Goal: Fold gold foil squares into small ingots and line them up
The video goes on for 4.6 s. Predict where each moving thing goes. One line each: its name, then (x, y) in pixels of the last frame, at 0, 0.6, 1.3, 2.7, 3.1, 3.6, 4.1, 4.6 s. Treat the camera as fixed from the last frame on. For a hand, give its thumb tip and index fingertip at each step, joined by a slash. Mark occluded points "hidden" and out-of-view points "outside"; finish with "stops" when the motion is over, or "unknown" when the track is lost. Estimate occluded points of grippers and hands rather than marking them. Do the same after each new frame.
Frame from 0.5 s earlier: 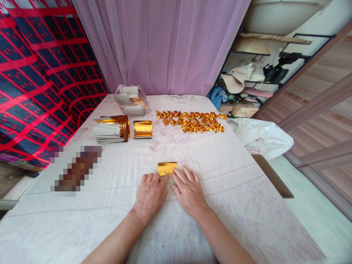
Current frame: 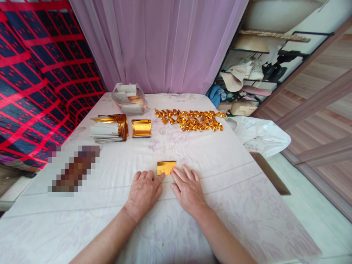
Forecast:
left hand: (159, 184)/(163, 174) (155, 184)/(157, 176) (170, 185)/(170, 173) (161, 186)/(163, 174) stops
right hand: (174, 183)/(170, 172) (174, 183)/(170, 172) (174, 183)/(170, 173) (172, 188)/(170, 173) (181, 176)/(179, 166) (178, 168)/(175, 164) (177, 170)/(174, 169) (176, 169)/(174, 171)

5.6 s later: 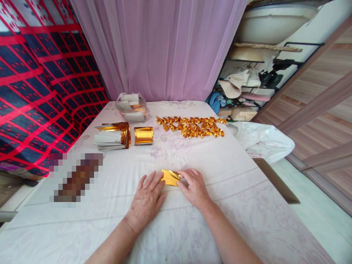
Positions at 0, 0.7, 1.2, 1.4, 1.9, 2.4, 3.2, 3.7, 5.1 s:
left hand: (163, 193)/(165, 183) (163, 192)/(164, 185) (162, 179)/(160, 169) (165, 177)/(165, 178) (164, 178)/(163, 180) (165, 181)/(163, 182) (162, 180)/(162, 176) (163, 180)/(164, 180) (164, 178)/(163, 177)
right hand: (180, 181)/(176, 173) (178, 176)/(177, 176) (180, 177)/(178, 178) (180, 178)/(178, 179) (179, 179)/(177, 176) (180, 179)/(180, 183) (178, 177)/(179, 182) (177, 178)/(176, 181) (176, 176)/(175, 179)

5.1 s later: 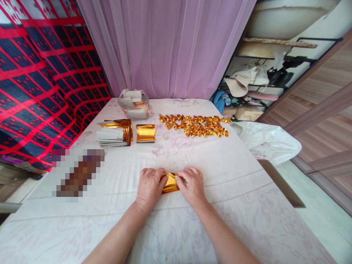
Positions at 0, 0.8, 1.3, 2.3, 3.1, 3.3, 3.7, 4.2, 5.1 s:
right hand: (178, 175)/(177, 178) (172, 186)/(165, 185) (173, 192)/(167, 193) (171, 201)/(163, 197) (175, 199)/(164, 193) (174, 201)/(165, 197) (174, 203)/(165, 198) (178, 201)/(168, 193) (179, 198)/(168, 192)

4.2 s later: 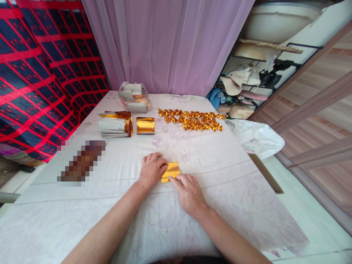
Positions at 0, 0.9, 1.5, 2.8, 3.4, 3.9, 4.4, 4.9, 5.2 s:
right hand: (177, 186)/(168, 179) (178, 183)/(168, 179) (179, 186)/(170, 183) (168, 193)/(163, 183) (179, 180)/(175, 178) (177, 165)/(175, 163) (179, 164)/(178, 165) (186, 162)/(182, 164) (183, 168)/(179, 166)

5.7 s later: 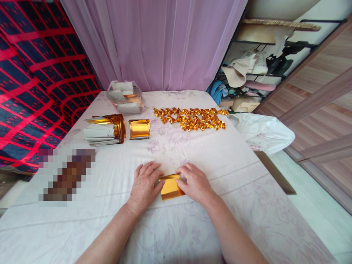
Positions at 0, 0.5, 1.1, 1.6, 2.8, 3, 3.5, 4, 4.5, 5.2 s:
gold foil sheet: (172, 187) (171, 189) (169, 184) (168, 180) (165, 179) (166, 178) (167, 178) (168, 177) stops
left hand: (162, 180)/(163, 176) (162, 181)/(164, 181) (161, 175)/(163, 176) (160, 172)/(162, 172) (164, 186)/(163, 174) (163, 187)/(163, 174) (161, 188)/(163, 174) (157, 184)/(163, 174) (155, 180)/(163, 174) (160, 179)/(163, 174)
right hand: (180, 179)/(177, 175) (179, 179)/(178, 180) (178, 176)/(176, 173) (176, 170)/(173, 171) (169, 180)/(168, 183) (170, 184)/(171, 185) (175, 185)/(176, 184) (179, 188)/(176, 183) (177, 185)/(176, 185) (176, 177)/(176, 180)

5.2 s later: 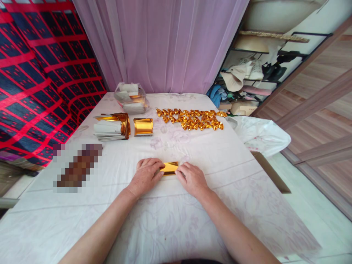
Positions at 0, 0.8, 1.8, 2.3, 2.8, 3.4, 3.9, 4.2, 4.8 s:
left hand: (162, 171)/(165, 167) (162, 171)/(165, 167) (160, 171)/(165, 168) (161, 171)/(166, 168) (159, 179)/(163, 178) (163, 176)/(163, 178) (164, 174)/(163, 176) stops
right hand: (177, 170)/(177, 174) (177, 171)/(178, 172) (174, 178)/(170, 177) (175, 179)/(172, 180) (175, 179)/(172, 180) (178, 175)/(179, 178) (177, 173)/(180, 177) (177, 173)/(180, 177) (178, 172)/(178, 172)

